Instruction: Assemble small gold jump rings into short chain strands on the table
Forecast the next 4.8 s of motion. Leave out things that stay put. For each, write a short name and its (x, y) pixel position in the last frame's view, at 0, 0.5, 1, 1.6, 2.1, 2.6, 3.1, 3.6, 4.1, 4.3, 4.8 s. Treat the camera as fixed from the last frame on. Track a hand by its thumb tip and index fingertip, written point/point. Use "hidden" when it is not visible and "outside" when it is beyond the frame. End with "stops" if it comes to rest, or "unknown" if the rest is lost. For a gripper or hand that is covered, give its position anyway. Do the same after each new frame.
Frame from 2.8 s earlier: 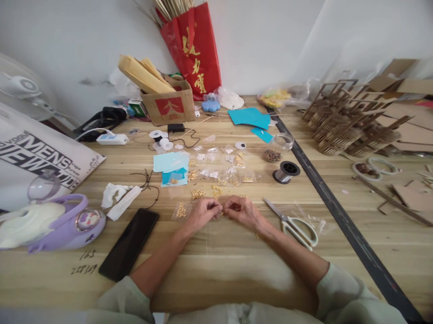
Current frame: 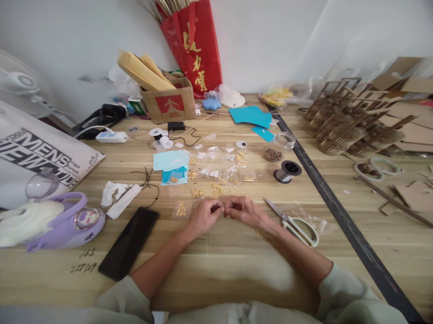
left hand: (222, 210)/(223, 214) (226, 208)/(222, 213) (228, 208)/(225, 214) (229, 210)/(226, 215) (229, 211)/(227, 218) (224, 212)/(224, 219) (222, 212)/(223, 218) (226, 208)/(224, 211) (227, 208)/(227, 210) (227, 207)/(228, 209) (225, 206)/(228, 206)
right hand: (226, 212)/(226, 214) (225, 212)/(227, 215) (228, 212)/(227, 215) (228, 212)/(228, 215) (226, 212)/(227, 214) (228, 212)/(229, 213) (229, 212)/(229, 215) (235, 206)/(235, 208) (228, 205)/(222, 205) (225, 208)/(224, 207) (226, 209)/(223, 208)

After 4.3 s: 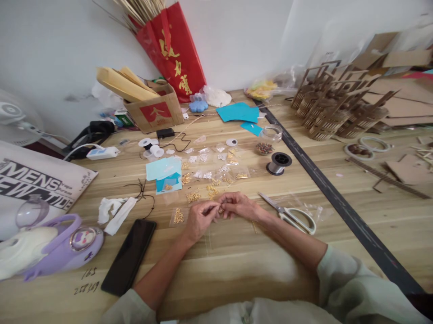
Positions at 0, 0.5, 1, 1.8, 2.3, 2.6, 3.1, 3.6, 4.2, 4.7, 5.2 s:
left hand: (221, 208)/(222, 210) (219, 208)/(222, 207) (219, 207)/(222, 205) (217, 206)/(221, 203) (217, 205)/(220, 203) (216, 204)/(219, 203) stops

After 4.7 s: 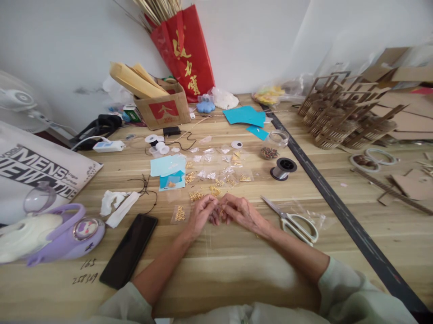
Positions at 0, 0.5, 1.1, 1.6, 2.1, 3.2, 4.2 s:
left hand: (220, 201)/(218, 208) (221, 202)/(219, 209) (219, 200)/(216, 207) (215, 197)/(212, 203) (214, 197)/(212, 203) (220, 203)/(215, 205) (221, 212)/(221, 211)
right hand: (222, 207)/(220, 212) (224, 207)/(223, 214) (225, 201)/(226, 204) (226, 199)/(227, 201) (226, 198)/(228, 200) (225, 205)/(225, 208) (223, 212)/(224, 214)

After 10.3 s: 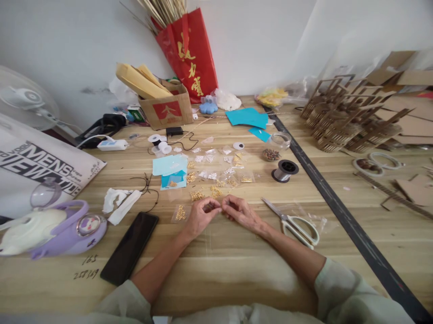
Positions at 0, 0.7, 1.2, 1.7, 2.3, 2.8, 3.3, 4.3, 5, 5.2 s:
short gold jump-ring chain: (221, 210) (221, 209) (220, 205) (221, 204) (220, 206) (220, 203) (222, 209) (219, 212) (226, 221) (226, 226)
left hand: (222, 209)/(221, 209) (221, 206)/(219, 209) (219, 204)/(217, 207) (218, 205)/(216, 209) (217, 207)/(216, 211) (216, 204)/(221, 203) (221, 209)/(221, 211) (219, 214)/(218, 215) (226, 227)/(226, 222) (225, 231)/(227, 222)
right hand: (222, 207)/(224, 211) (221, 207)/(224, 210) (223, 203)/(226, 207) (228, 197)/(230, 200) (225, 201)/(227, 205) (227, 197)/(228, 201) (226, 201)/(228, 203) (234, 205)/(232, 206) (240, 193)/(241, 196) (251, 206)/(252, 208)

